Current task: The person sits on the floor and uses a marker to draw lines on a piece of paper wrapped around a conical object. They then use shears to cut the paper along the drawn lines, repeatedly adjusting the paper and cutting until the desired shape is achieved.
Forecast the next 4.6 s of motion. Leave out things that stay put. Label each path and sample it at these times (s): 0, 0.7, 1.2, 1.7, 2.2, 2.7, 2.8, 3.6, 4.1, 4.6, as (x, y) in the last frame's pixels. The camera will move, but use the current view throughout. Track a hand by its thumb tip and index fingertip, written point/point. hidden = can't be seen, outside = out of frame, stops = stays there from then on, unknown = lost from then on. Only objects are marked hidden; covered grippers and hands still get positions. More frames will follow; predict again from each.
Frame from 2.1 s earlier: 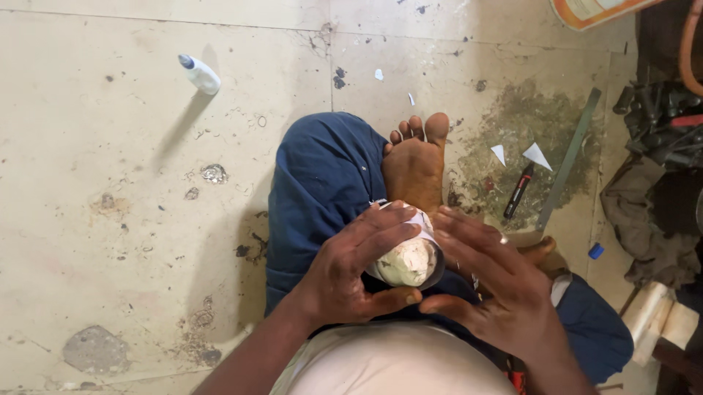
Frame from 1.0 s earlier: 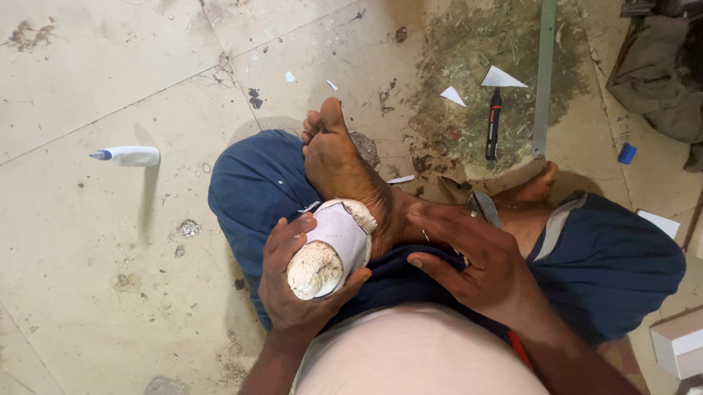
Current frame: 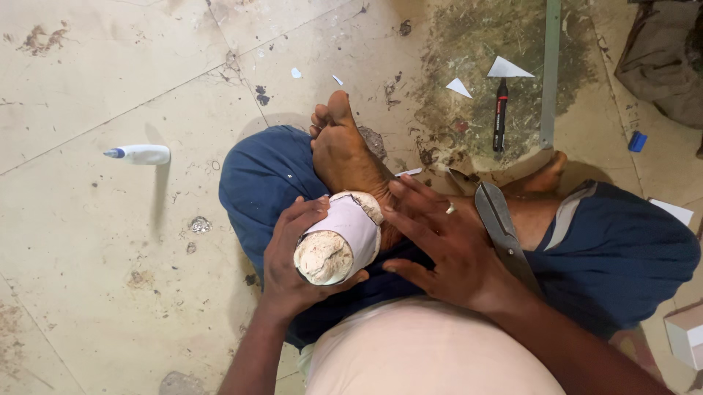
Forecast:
paper-wrapped plaster cone: (341, 238) (340, 239) (341, 240) (345, 236) (331, 255) (371, 250) (372, 251) (361, 270) (366, 248) (365, 242)
left hand: (367, 272)/(323, 213) (370, 288)/(335, 220) (371, 268)/(325, 224) (380, 270)/(325, 221) (337, 304)/(281, 213) (391, 316)/(337, 212) (388, 314)/(333, 210) (340, 266)/(356, 237) (338, 232)/(353, 216) (336, 230)/(351, 214)
right hand: (386, 267)/(386, 211) (396, 262)/(407, 191) (384, 267)/(380, 203) (374, 297)/(368, 205) (363, 305)/(355, 262) (415, 299)/(417, 253) (417, 299)/(415, 260) (396, 332)/(401, 303) (401, 330)/(375, 209) (409, 297)/(379, 181)

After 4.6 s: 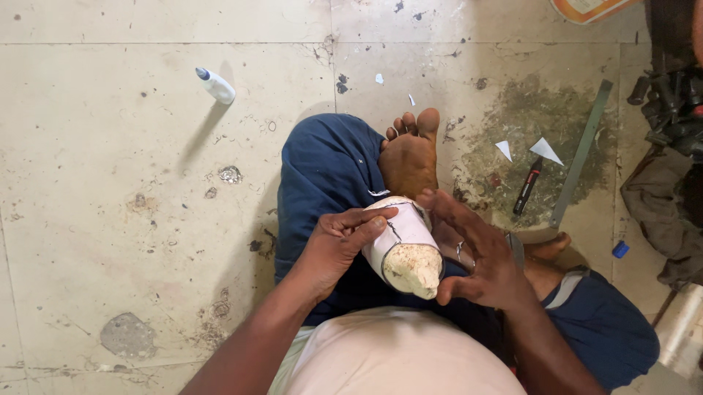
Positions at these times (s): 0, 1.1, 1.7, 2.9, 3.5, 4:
paper-wrapped plaster cone: (402, 245) (402, 248) (397, 233) (405, 245) (449, 252) (443, 251)
black marker with red band: (527, 187) (527, 187) (522, 182) (556, 199) (583, 308) (602, 318)
left hand: (382, 224)/(395, 216) (379, 222)/(391, 216) (373, 211)/(386, 205) (386, 224)/(397, 213) (430, 233)/(433, 217) (418, 226)/(422, 210)
right hand: (439, 304)/(442, 194) (468, 228)/(448, 195) (506, 169)/(527, 145) (559, 193)/(571, 162) (554, 289)/(554, 262) (569, 292)/(573, 273)

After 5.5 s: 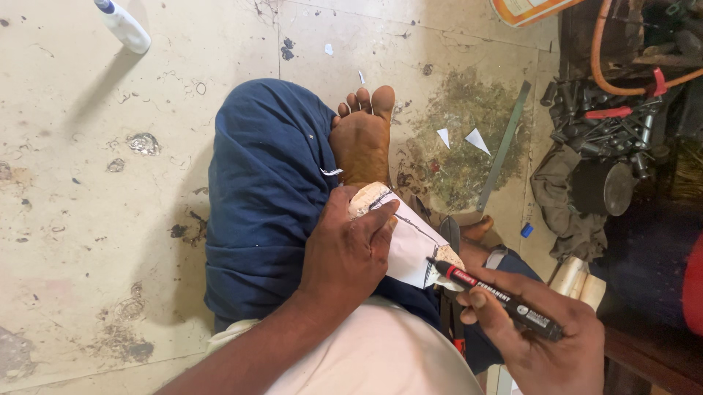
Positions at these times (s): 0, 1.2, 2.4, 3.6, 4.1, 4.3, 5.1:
paper-wrapped plaster cone: (404, 237) (403, 237) (397, 226) (375, 178) (384, 186) (388, 186) (382, 186)
black marker with red band: (494, 297) (487, 313) (488, 250) (458, 276) (412, 255) (411, 258) (410, 252)
left hand: (389, 221)/(392, 202) (389, 221)/(392, 204) (377, 197)/(381, 184) (396, 228)/(371, 175) (395, 227)/(360, 174) stops
right hand: (477, 297)/(479, 272) (465, 315)/(467, 278) (445, 287)/(460, 251) (450, 270)/(461, 252) (393, 251)/(412, 239) stops

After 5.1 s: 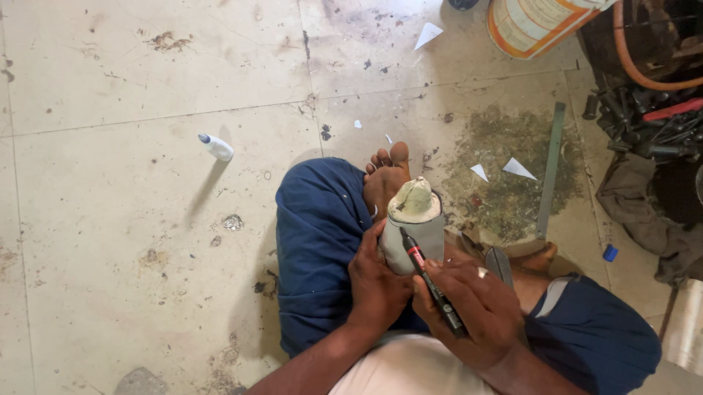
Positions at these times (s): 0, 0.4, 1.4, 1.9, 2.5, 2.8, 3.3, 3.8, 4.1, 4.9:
paper-wrapped plaster cone: (413, 227) (413, 227) (400, 234) (385, 243) (387, 244) (387, 245) (388, 250) (399, 255) (406, 266) (407, 274)
black marker with red band: (432, 281) (451, 286) (475, 271) (469, 255) (456, 256) (460, 252) (461, 235) (505, 244) (525, 257) (476, 231)
left hand: (430, 264)/(390, 220) (435, 265)/(391, 222) (425, 268)/(395, 233) (405, 281)/(392, 239) (406, 284)/(399, 242) (405, 284)/(398, 242) (407, 291)/(391, 239) (409, 299)/(390, 222) (399, 296)/(406, 234) (399, 294)/(409, 237)
right hand: (418, 281)/(429, 268) (435, 282)/(449, 269) (465, 265)/(478, 249) (466, 255)/(462, 243) (450, 255)/(446, 243) (454, 252)/(448, 240) (457, 236)/(454, 225) (516, 245)/(508, 233) (522, 261)/(509, 253) (469, 233)/(458, 234)

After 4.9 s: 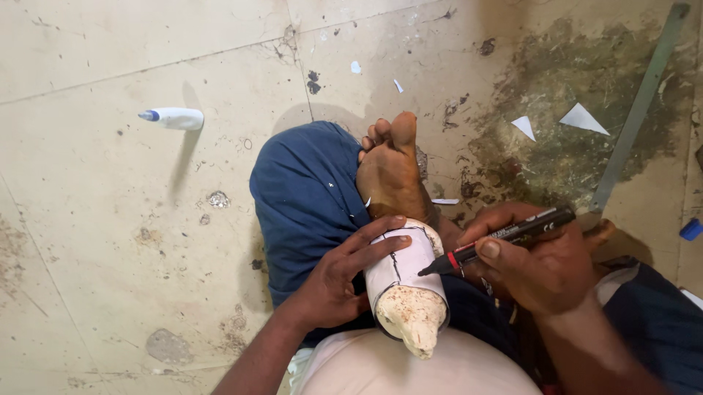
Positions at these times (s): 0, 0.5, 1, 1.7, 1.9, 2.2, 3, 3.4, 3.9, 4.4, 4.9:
paper-wrapped plaster cone: (405, 283) (409, 285) (407, 286) (395, 282) (393, 279) (387, 277) (383, 272) (382, 269) (395, 252) (399, 249) (403, 248)
black marker with red band: (498, 241) (478, 242) (484, 242) (507, 255) (498, 266) (494, 285) (480, 295) (473, 300) (510, 289) (515, 297) (504, 320)
left hand: (396, 301)/(409, 241) (397, 302)/(413, 244) (396, 301)/(410, 244) (394, 302)/(402, 241) (392, 301)/(398, 239) (388, 298)/(392, 237) (385, 303)/(390, 233) (383, 300)/(390, 231) (386, 300)/(398, 215) (392, 299)/(403, 205) (393, 295)/(406, 209)
right hand: (487, 247)/(474, 240) (462, 250)/(453, 244) (473, 250)/(461, 245) (494, 259)/(480, 254) (483, 267)/(471, 266) (481, 282)/(470, 278) (468, 295)/(454, 287) (460, 305)/(449, 295) (505, 297)/(496, 271) (506, 302)/(499, 276) (494, 320)/(489, 292)

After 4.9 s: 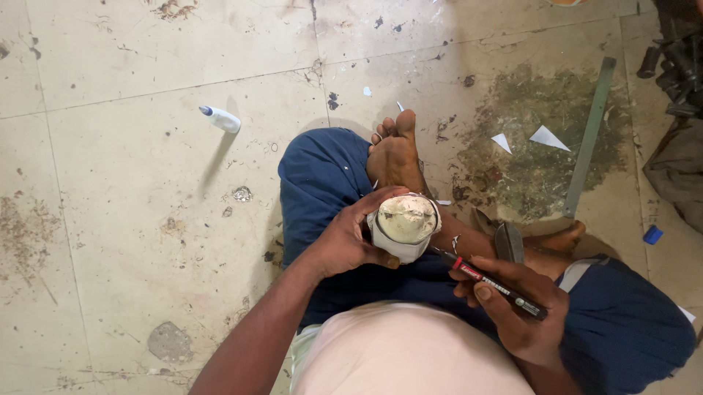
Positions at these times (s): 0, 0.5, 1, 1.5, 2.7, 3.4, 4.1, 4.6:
paper-wrapped plaster cone: (404, 226) (402, 227) (411, 235) (402, 232) (384, 231) (350, 241) (384, 237) (378, 236)
black marker with red band: (492, 283) (514, 261) (505, 241) (478, 218) (434, 186) (383, 187) (447, 209) (442, 217)
left hand: (395, 269)/(407, 192) (394, 271)/(406, 193) (397, 289)/(398, 199) (377, 241)/(386, 195) (344, 225)/(357, 203) (325, 232)/(343, 209) (346, 238)/(362, 222) (331, 242)/(356, 217)
right hand: (484, 285)/(478, 260) (508, 258)/(502, 234) (454, 262)/(469, 242) (429, 251)/(439, 223) (404, 245)/(397, 188) (358, 256)/(343, 205) (402, 284)/(422, 200) (398, 270)/(419, 200)

